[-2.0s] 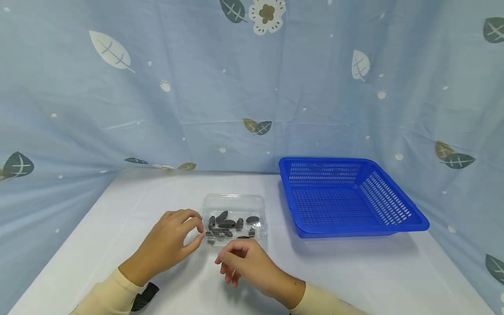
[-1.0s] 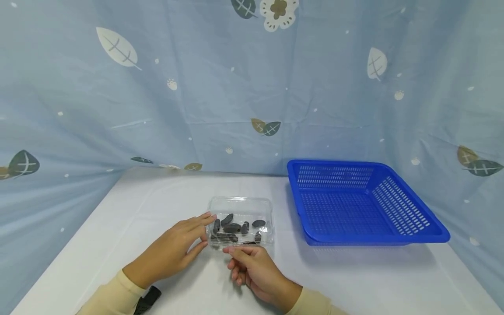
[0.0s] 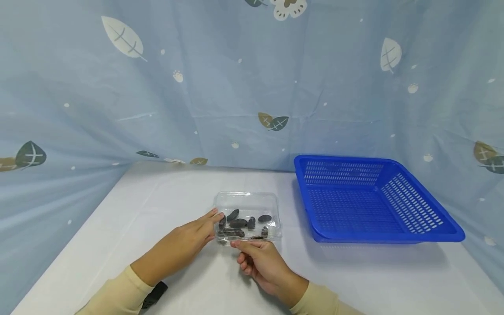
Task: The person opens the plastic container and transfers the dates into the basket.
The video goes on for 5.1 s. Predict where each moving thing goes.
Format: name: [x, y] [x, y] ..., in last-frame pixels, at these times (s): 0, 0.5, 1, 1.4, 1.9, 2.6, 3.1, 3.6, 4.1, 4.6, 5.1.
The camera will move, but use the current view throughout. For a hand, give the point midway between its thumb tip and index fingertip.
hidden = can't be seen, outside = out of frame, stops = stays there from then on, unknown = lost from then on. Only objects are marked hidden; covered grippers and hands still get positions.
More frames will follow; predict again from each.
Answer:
clear plastic clamshell container: [247, 220] [248, 220] [251, 221] [251, 222] [249, 222] [249, 223] [247, 225] [249, 226] [251, 228] [249, 233] [246, 232]
left hand: [210, 238] [214, 230] [214, 243] [212, 246] [213, 249] [219, 234] [217, 236] [237, 240] [242, 242] [237, 236] [231, 201]
right hand: [230, 247] [230, 248] [228, 247] [227, 250] [227, 253] [227, 251] [241, 267] [269, 259] [270, 259] [272, 263] [273, 266]

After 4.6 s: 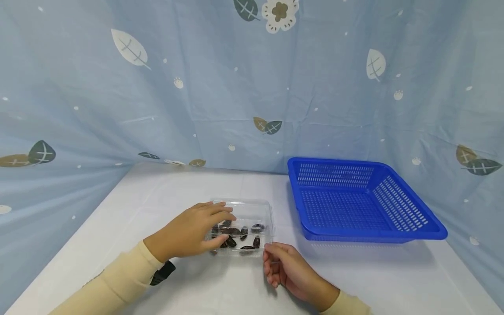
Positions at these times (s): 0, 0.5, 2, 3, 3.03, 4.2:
dark brown date: [232, 232] [232, 232] [232, 232] [232, 232] [232, 232] [217, 234]
left hand: [229, 231] [224, 198] [210, 207] [212, 210] [212, 211] [213, 220]
right hand: [262, 256] [263, 259] [267, 261] [228, 239] stops

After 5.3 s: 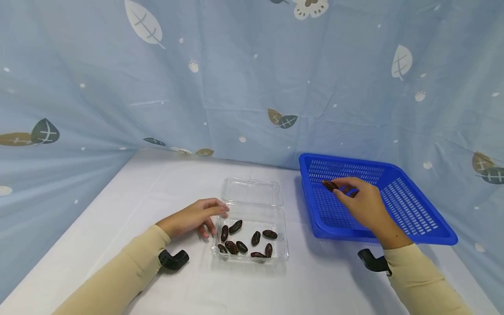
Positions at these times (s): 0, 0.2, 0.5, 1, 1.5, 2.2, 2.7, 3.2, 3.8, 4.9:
dark brown date: [330, 186] [338, 188] [342, 195] [342, 207] [340, 214] stops
right hand: [334, 189] [342, 191] [345, 198] [347, 211] [345, 214] [320, 198] [268, 208] [238, 218] [236, 227] [236, 235]

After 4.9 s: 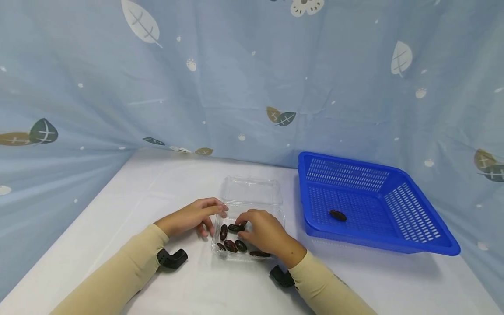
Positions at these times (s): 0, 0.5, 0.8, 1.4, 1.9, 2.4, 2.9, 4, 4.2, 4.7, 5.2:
dark brown date: [235, 228] [235, 229] [234, 225] [231, 222] [260, 190] [310, 184] [336, 192] [338, 208] stops
right hand: [235, 234] [235, 233] [234, 230] [230, 226] [262, 196] [312, 188] [339, 196] [342, 211] [341, 212] [339, 202] [300, 192]

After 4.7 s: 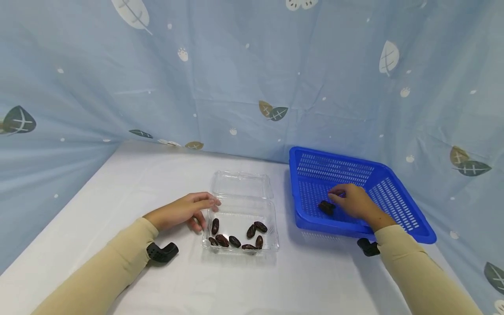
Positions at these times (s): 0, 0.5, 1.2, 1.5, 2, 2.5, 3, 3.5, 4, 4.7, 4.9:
dark brown date: [215, 226] [215, 226] [215, 226] [215, 226] [215, 226] [215, 231] [215, 232] [216, 234] [220, 230] [270, 194] [292, 185]
right hand: [329, 196] [292, 187] [228, 202] [221, 208] [215, 225] [216, 228] [216, 231] [217, 234] [220, 232] [272, 198] [296, 189]

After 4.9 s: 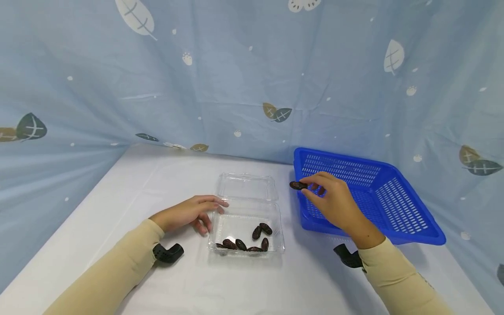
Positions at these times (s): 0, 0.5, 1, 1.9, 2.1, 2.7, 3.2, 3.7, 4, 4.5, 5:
dark brown date: [298, 186] [334, 185] [340, 194] [338, 201] stops
right hand: [301, 189] [338, 189] [343, 197] [343, 205] [342, 198] [299, 187] [246, 213] [224, 235] [216, 244] [215, 249] [222, 246]

